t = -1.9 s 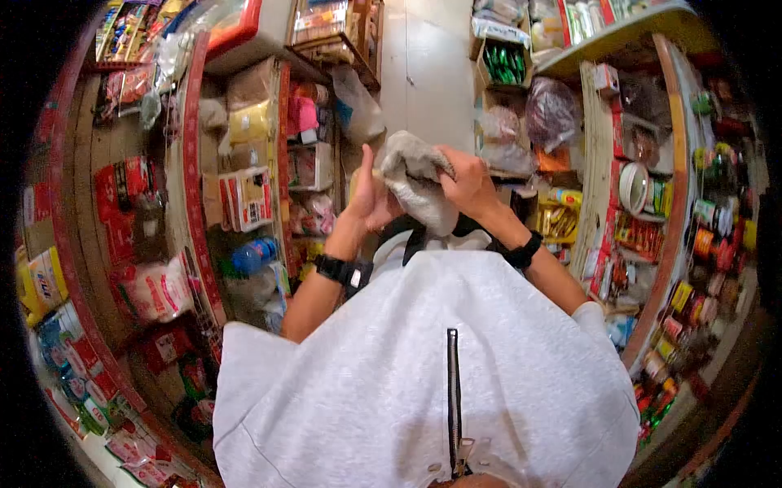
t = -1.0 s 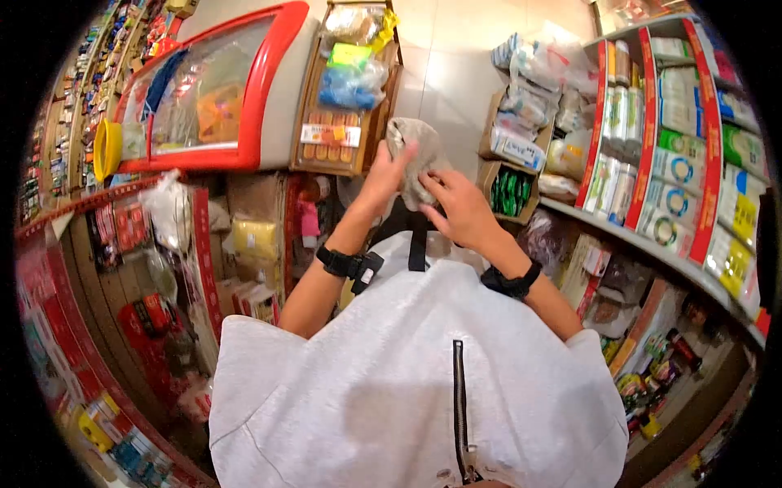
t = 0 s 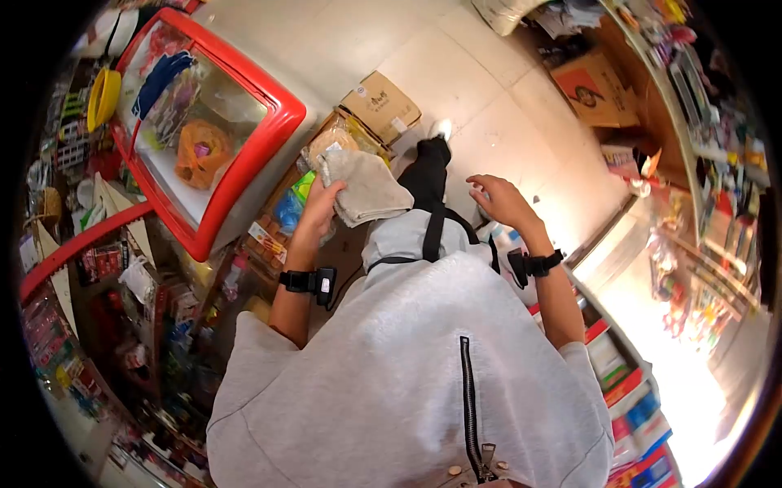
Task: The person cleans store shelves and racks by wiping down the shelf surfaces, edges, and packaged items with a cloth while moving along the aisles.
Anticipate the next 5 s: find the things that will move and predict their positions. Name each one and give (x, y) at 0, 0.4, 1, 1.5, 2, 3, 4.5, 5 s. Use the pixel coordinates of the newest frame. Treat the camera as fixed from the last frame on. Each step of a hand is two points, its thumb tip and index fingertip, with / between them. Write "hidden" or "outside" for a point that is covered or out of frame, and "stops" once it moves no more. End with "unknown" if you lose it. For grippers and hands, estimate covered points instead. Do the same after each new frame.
gray cleaning cloth: (364, 185) (374, 81) (427, 125) (589, 42) (584, 170) hidden (330, 387) (311, 392)
left hand: (344, 182)/(343, 167) (353, 80)/(346, 77) (432, 133)/(419, 153) (597, 54)/(594, 54) (580, 179)/(585, 184) (456, 318)/(458, 318) (331, 386)/(339, 389) (305, 393)/(313, 392)
right hand: (474, 193)/(472, 184) (523, 61)/(519, 60) outside (361, 22)/(365, 14) (446, 114)/(445, 101) (249, 424)/(253, 421) (259, 482)/(262, 479) (285, 436)/(283, 432)

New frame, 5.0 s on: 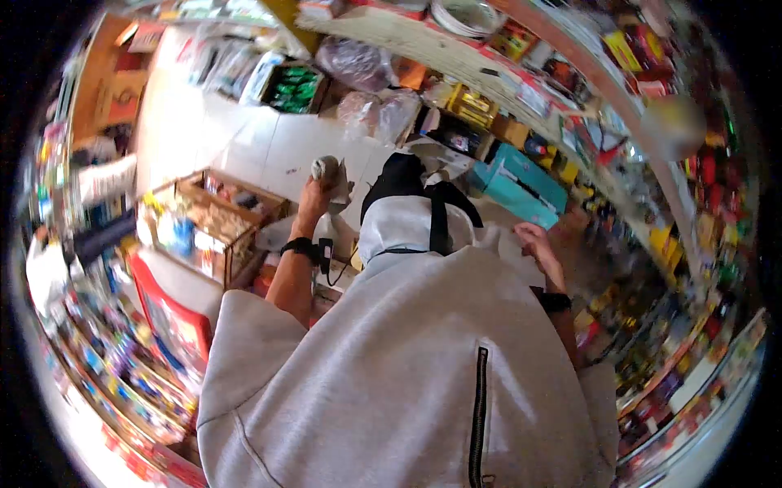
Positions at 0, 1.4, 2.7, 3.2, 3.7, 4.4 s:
gray cleaning cloth: (330, 177) (228, 252) (147, 187) (110, 94) hidden hidden
left hand: (335, 187)/(335, 173) (237, 265)/(233, 256) (147, 199)/(148, 191) (107, 106)/(111, 92) unknown
right hand: (519, 227)/(513, 231) (314, 135)/(315, 138) (190, 100)/(191, 100) (124, 83)/(127, 73) unknown

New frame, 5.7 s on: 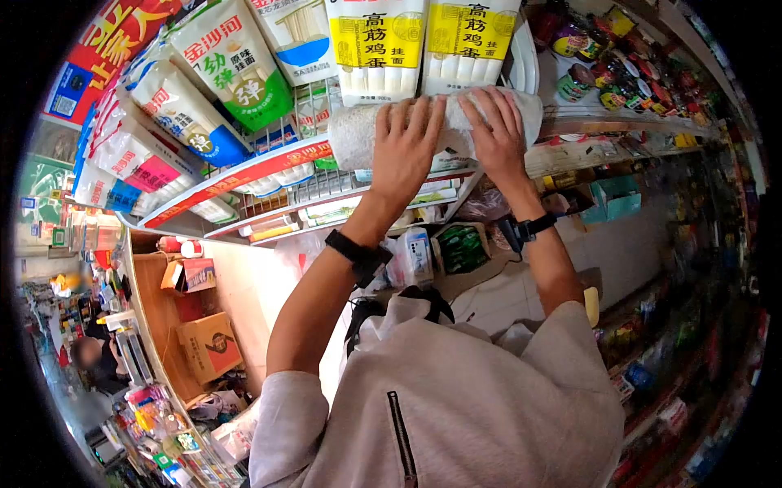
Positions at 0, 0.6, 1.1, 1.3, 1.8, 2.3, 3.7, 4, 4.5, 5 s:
gray cleaning cloth: (440, 129) (346, 149) (210, 201) (192, 215) (150, 240) (170, 228) (415, 174) (382, 264) (344, 309) (311, 296)
left hand: (427, 135)/(439, 96) (326, 158)/(337, 121) (200, 209)/(192, 183) (187, 222)/(176, 197) (144, 241)/(136, 224) (162, 233)/(153, 215) (404, 196)/(425, 173) (369, 276)/(366, 241) (315, 323)/(305, 295) (301, 277)/(304, 264)
right hand: (478, 122)/(462, 98) (377, 138)/(357, 120) (225, 197)/(203, 184) (204, 208)/(185, 195) (159, 232)/(141, 226) (187, 212)/(164, 211) (463, 173)/(458, 158) (415, 253)/(406, 243) (365, 312)/(368, 288) (313, 318)/(313, 295)

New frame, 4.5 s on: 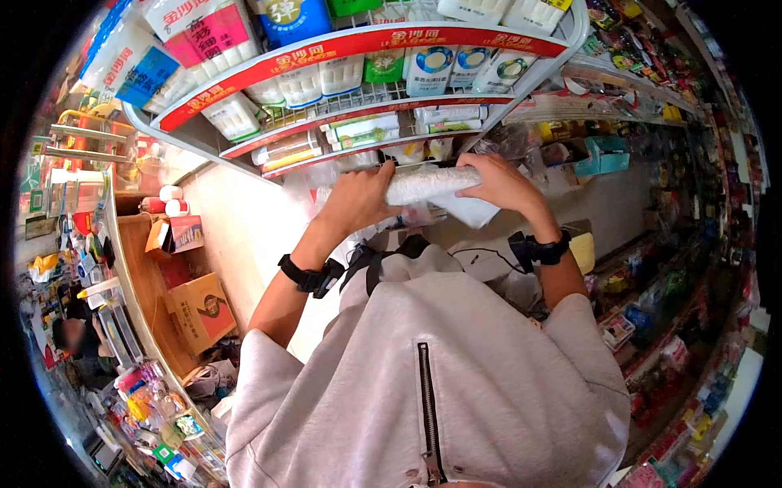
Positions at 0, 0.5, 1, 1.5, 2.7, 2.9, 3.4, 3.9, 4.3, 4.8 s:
gray cleaning cloth: (437, 190) (394, 180) (380, 194) (397, 179) (633, 28) (598, 9) outside outside (600, 15) (538, 119)
left hand: (401, 209)/(388, 178) (377, 164)/(374, 156) (369, 173)/(372, 160) (396, 182)/(390, 159) (538, 22)/outside (570, 2)/outside outside outside outside (510, 39)/(501, 18)
right hand: (461, 192)/(463, 167) (407, 198)/(412, 169) (400, 215)/(387, 194) (420, 201)/(431, 172) (620, 55)/(627, 29) (602, 41)/(599, 14) outside outside (605, 41)/(597, 18) (545, 133)/(539, 114)

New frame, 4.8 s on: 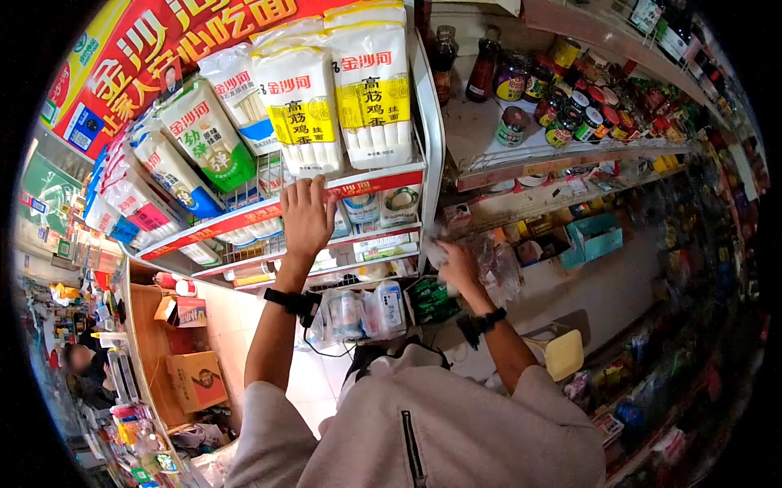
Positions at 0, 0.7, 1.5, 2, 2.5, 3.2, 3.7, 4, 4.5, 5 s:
gray cleaning cloth: (436, 249) (418, 65) (431, 210) (439, 301) (403, 239) (297, 258) (333, 254) (319, 258) (215, 278) (211, 320)
left hand: (333, 196)/(320, 176) (336, 196)/(318, 175) (338, 195)/(321, 173) (341, 233)/(330, 205) (330, 350)/(329, 339) (247, 347)/(246, 336) (240, 351)/(240, 343) (232, 367)/(232, 360) (205, 353)/(207, 347) (189, 345)/(192, 340)
right hand: (444, 264)/(437, 243) (438, 88)/(420, 52) (437, 238)/(429, 205) (442, 303)/(449, 288) (399, 251)/(408, 227) (295, 270)/(291, 249) (344, 259)/(335, 238) (321, 267)/(317, 246) (218, 286)/(213, 272) (216, 321)/(213, 314)

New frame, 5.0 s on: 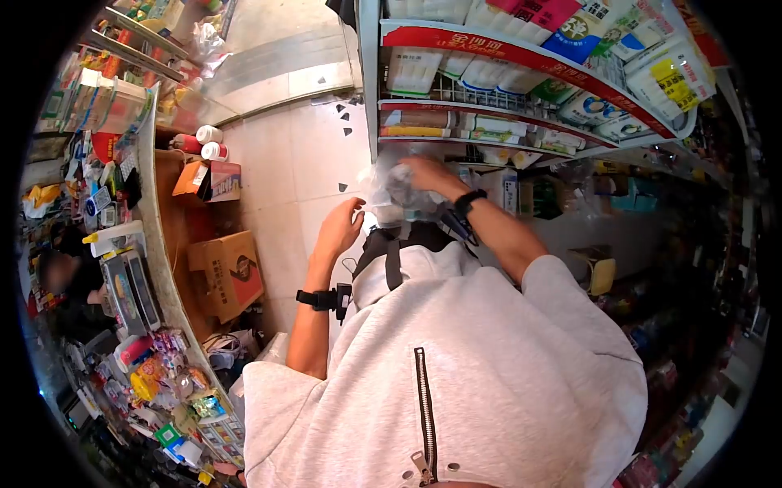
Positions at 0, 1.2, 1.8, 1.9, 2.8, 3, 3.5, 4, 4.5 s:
gray cleaning cloth: (393, 173) (409, 174) (378, 176) (383, 172) (369, 151) (378, 161) (347, 139) outside outside
left hand: (362, 212)/(361, 203) (379, 166)/(380, 152) (346, 162)/(358, 145) (345, 161)/(360, 143) (320, 152)/(337, 136) (352, 165)/(350, 142) (347, 137)/(322, 114) unknown
right hand: (409, 176)/(399, 165) (453, 151)/(445, 133) (449, 145)/(435, 132) (432, 151)/(419, 139) (409, 143)/(402, 126) (416, 149)/(416, 120) (410, 185)/(390, 156) (492, 176)/(484, 162) (487, 186)/(479, 177)

